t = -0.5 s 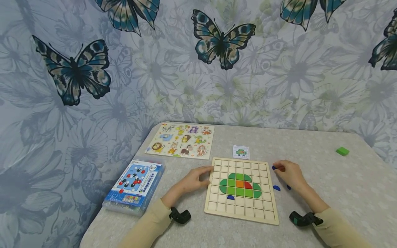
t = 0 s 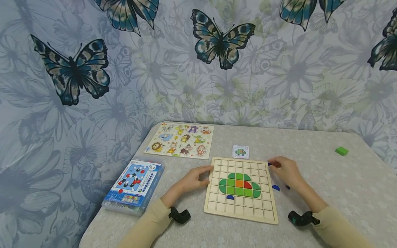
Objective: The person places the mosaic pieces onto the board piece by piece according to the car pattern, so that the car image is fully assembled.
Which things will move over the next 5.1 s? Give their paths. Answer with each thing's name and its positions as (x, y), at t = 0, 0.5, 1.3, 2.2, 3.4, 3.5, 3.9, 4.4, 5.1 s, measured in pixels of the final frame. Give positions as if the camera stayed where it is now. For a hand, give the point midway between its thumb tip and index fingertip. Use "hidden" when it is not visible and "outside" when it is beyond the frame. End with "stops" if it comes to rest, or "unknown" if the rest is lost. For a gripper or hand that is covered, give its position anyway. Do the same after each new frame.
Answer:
blue semicircle mosaic piece: (270, 164) (233, 190) (229, 200) stops
blue semicircle mosaic piece: (276, 187) (276, 187) (276, 187) hidden (274, 185) (274, 185) (258, 188) (248, 199) (248, 200)
right hand: (263, 165) (228, 190) (221, 200) (249, 181) (269, 184) (269, 184) (253, 187) (241, 199) (248, 189)

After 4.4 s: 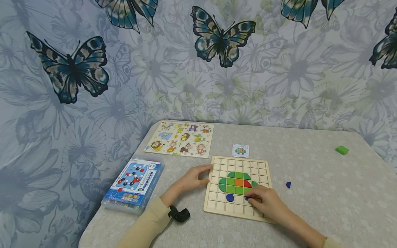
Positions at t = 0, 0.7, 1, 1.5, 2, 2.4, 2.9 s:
blue semicircle mosaic piece: (288, 185) (288, 185) (288, 184) (288, 184) (285, 184) (259, 192) (249, 202)
right hand: (241, 198) (248, 188) (276, 178) (280, 183) (279, 183) (253, 193) (242, 202)

